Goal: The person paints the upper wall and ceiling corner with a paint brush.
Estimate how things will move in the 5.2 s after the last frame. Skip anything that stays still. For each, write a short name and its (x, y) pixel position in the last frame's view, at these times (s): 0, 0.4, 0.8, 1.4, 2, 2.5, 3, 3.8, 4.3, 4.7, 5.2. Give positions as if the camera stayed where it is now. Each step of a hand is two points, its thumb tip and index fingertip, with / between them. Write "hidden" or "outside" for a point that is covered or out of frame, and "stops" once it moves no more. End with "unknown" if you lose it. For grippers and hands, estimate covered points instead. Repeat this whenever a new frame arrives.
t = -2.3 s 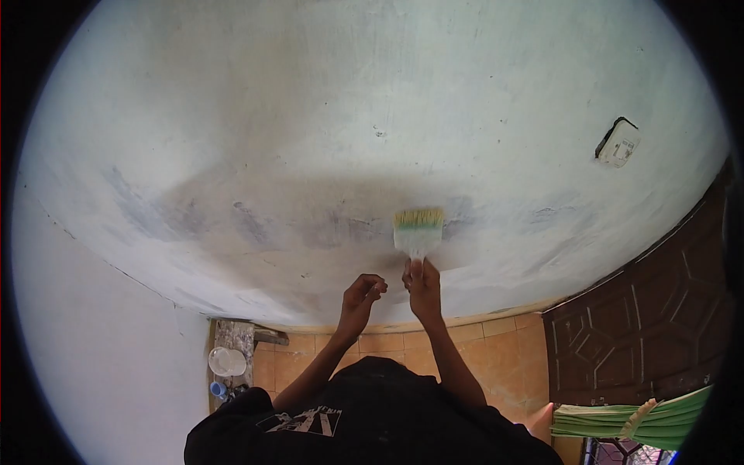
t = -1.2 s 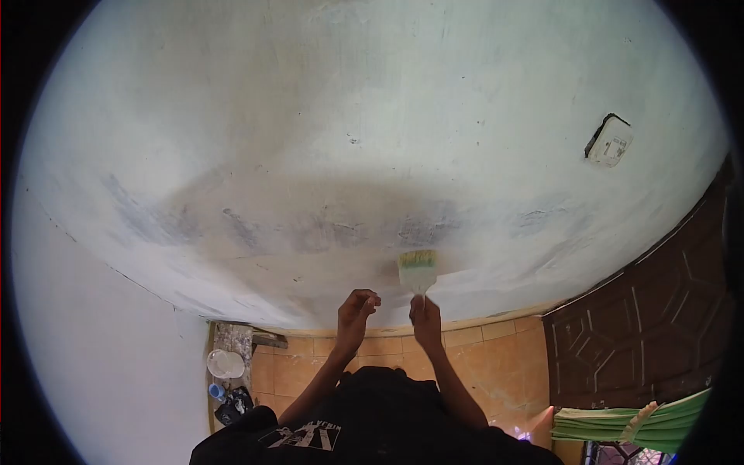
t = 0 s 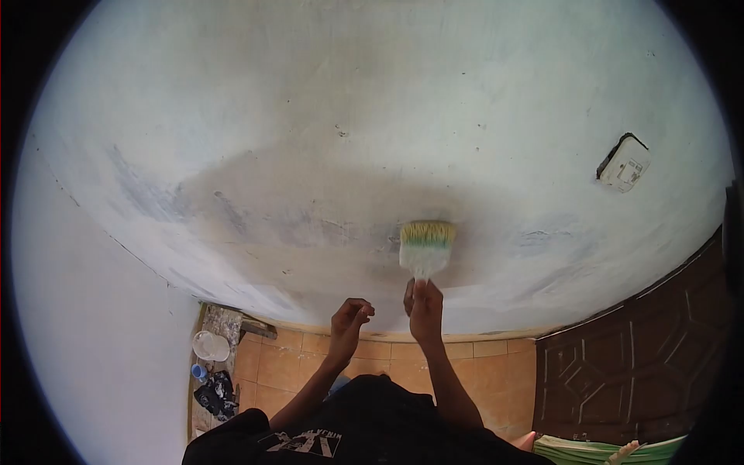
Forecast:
wide paint brush with white handle: (425, 251) (417, 276) (406, 285) (374, 277) (353, 248) (372, 248) (393, 255) (403, 281) (412, 279) (418, 284) (424, 284)
left hand: (367, 307)/(369, 306) (368, 306)/(370, 306) (364, 306)/(366, 304) (317, 313)/(321, 313) (293, 313)/(296, 314) (293, 315)/(296, 315) (295, 309)/(298, 309) (308, 317)/(311, 316) (332, 318)/(335, 317) (348, 315)/(351, 314) (369, 316)/(372, 316)
right hand: (419, 281)/(410, 299) (415, 295)/(408, 314) (406, 305)/(399, 322) (368, 299)/(361, 318) (342, 276)/(334, 300) (361, 277)/(351, 302) (382, 285)/(371, 311) (400, 303)/(390, 324) (412, 302)/(401, 325) (417, 303)/(408, 325) (425, 305)/(414, 326)

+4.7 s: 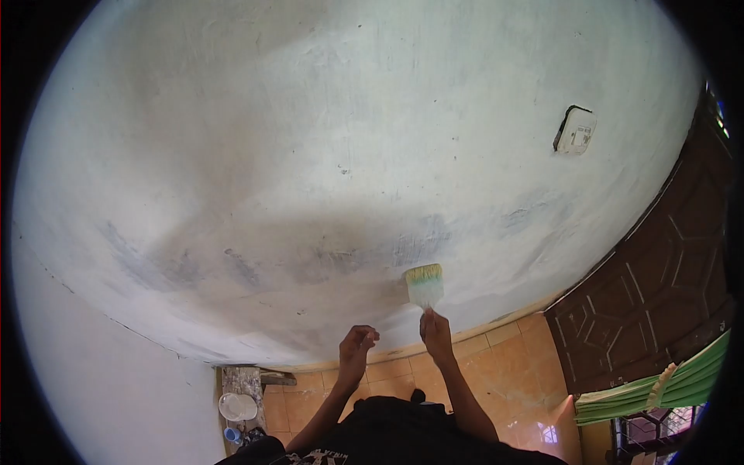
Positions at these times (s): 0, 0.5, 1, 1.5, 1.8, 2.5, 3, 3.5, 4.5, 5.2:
wide paint brush with white handle: (425, 288) (431, 286) (445, 278) (448, 272) (441, 266) (465, 263) (475, 256) (496, 266) (489, 267) (506, 236)
left hand: (373, 333)/(374, 332) (392, 328)/(394, 328) (401, 328)/(403, 328) (409, 325)/(410, 325) (418, 319)/(420, 319) (420, 316)/(420, 315) (433, 323)/(433, 322) (436, 332)/(436, 331) (444, 331)/(445, 330) (444, 330)/(445, 329)
right hand: (431, 305)/(427, 327) (438, 304)/(434, 326) (453, 297)/(448, 322) (452, 294)/(448, 316) (449, 285)/(446, 306) (473, 286)/(468, 306) (480, 281)/(475, 302) (497, 291)/(487, 294) (492, 289)/(484, 304) (512, 265)/(507, 286)

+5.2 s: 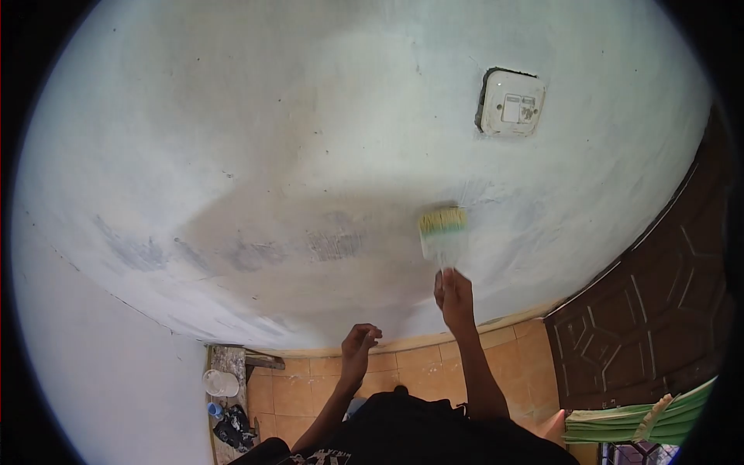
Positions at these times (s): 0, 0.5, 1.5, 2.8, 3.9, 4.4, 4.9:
wide paint brush with white handle: (444, 237) (411, 237) (343, 237) (321, 287) (267, 267) (245, 287) (236, 284)
left hand: (373, 331)/(376, 331) (361, 329)/(365, 328) (310, 315)/(312, 305) (275, 320)/(281, 318) (261, 323)/(267, 321) (253, 340)/(258, 338) (214, 329)/(219, 327)
right hand: (448, 271)/(442, 294) (415, 270)/(407, 294) (344, 266)/(341, 291) (320, 304)/(316, 323) (266, 293)/(270, 310) (252, 310)/(260, 327) (235, 306)/(243, 325)

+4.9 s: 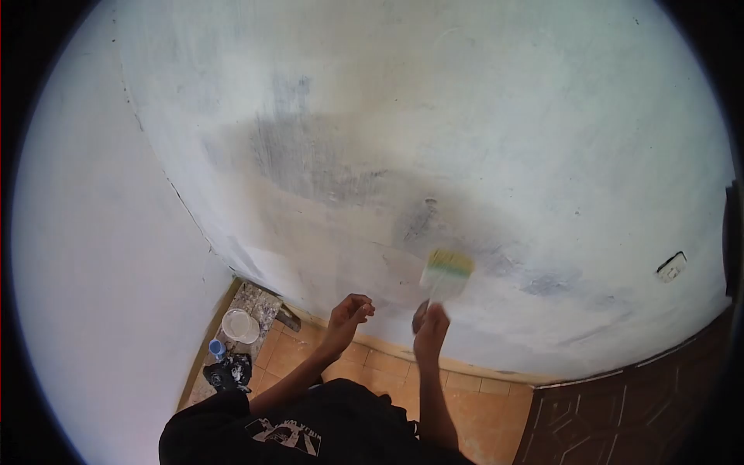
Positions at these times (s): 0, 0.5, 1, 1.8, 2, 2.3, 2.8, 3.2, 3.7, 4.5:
wide paint brush with white handle: (445, 277) (407, 254) (398, 244) (370, 264) (393, 243) (373, 265) (381, 242) (427, 222) (436, 226) (475, 248)
left hand: (367, 306)/(370, 304) (332, 293)/(337, 292) (310, 293)/(314, 294) (304, 293)/(308, 292) (307, 294)/(311, 294) (307, 292)/(311, 292) (314, 294)/(318, 293) (312, 296)/(317, 295) (315, 299)/(320, 298) (330, 311)/(335, 310)
right hand: (436, 299)/(425, 319) (395, 276)/(384, 297) (380, 266)/(370, 287) (363, 282)/(356, 300) (374, 268)/(361, 286) (372, 281)/(361, 298) (376, 265)/(362, 284) (414, 251)/(397, 273) (419, 259)/(403, 275) (454, 276)/(431, 290)

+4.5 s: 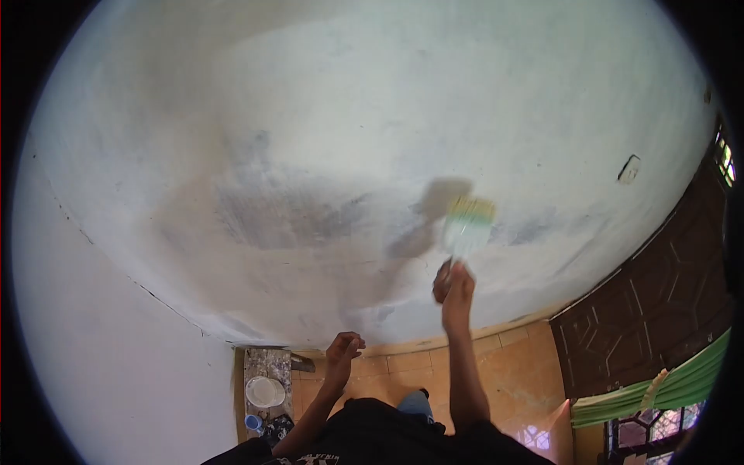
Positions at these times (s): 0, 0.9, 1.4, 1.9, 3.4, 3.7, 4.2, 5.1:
wide paint brush with white handle: (466, 230) (422, 278) (393, 284) (370, 299) (267, 393) stops
left hand: (356, 340)/(359, 338) (383, 324)/(384, 321) (351, 344)/(353, 341) (329, 359)/(330, 357) (254, 404)/(250, 402) (246, 398)/(245, 397) (240, 392)/(244, 389) (239, 393)/(244, 389)
right hand: (459, 261)/(444, 282) (429, 296)/(421, 315) (395, 301)/(390, 321) (371, 317)/(369, 334) (276, 396)/(280, 391) (268, 390)/(268, 384) (262, 390)/(260, 385) (262, 390)/(262, 387)

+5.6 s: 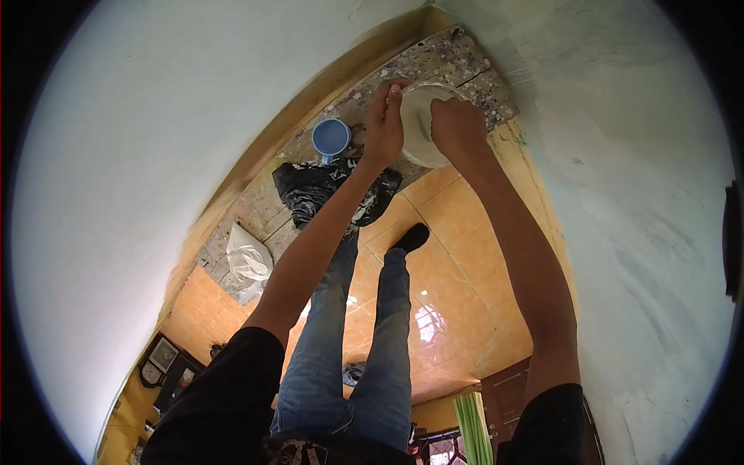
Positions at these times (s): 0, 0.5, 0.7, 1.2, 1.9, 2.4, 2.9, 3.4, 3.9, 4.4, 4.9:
wide paint brush with white handle: (425, 124) (427, 125) (427, 125) (426, 125) (427, 124) (426, 135) (429, 113) (423, 123) (431, 109) (432, 118) (431, 121)

